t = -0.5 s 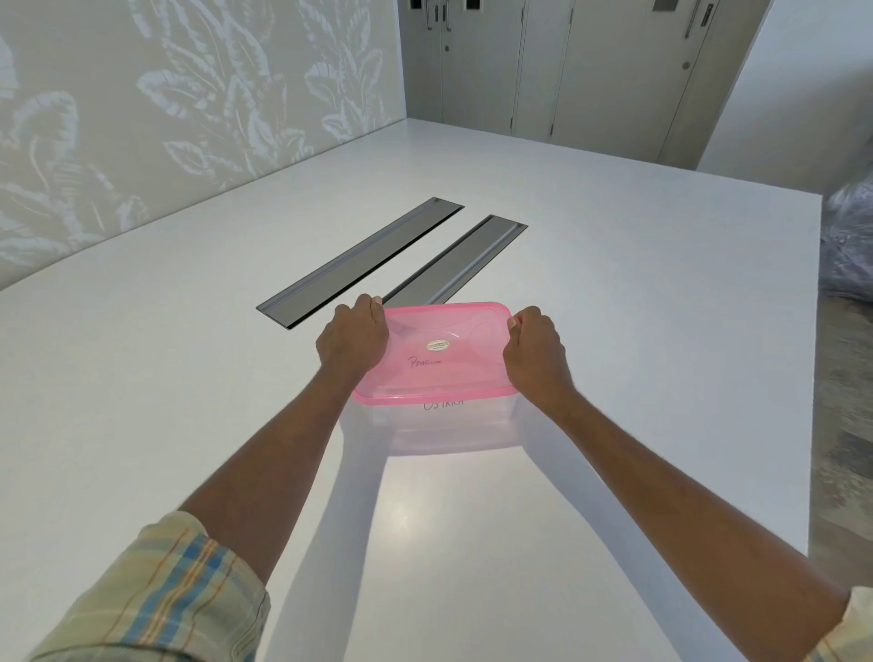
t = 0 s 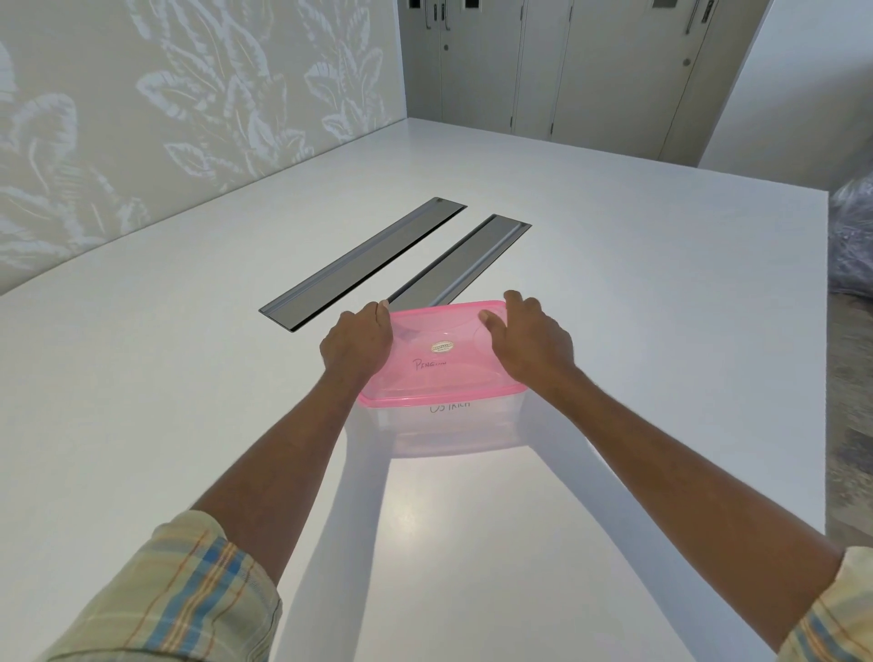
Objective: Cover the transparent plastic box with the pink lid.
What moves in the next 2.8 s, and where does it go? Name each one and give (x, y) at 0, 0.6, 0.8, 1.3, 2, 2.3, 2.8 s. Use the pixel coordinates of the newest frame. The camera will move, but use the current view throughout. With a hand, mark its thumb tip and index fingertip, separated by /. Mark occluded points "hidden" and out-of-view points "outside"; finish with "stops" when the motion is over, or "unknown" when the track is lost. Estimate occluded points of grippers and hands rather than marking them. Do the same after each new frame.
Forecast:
left hand: (377, 301)/(377, 321) (377, 301)/(376, 322) (376, 302)/(376, 325) (376, 303)/(365, 325) (366, 302)/(367, 339) (360, 299)/(345, 326) (361, 333)/(346, 368)
right hand: (489, 310)/(508, 306) (482, 285)/(496, 309) (482, 284)/(496, 309) (500, 284)/(494, 282) (501, 296)/(498, 298) (481, 275)/(501, 304) (493, 316)/(528, 335)

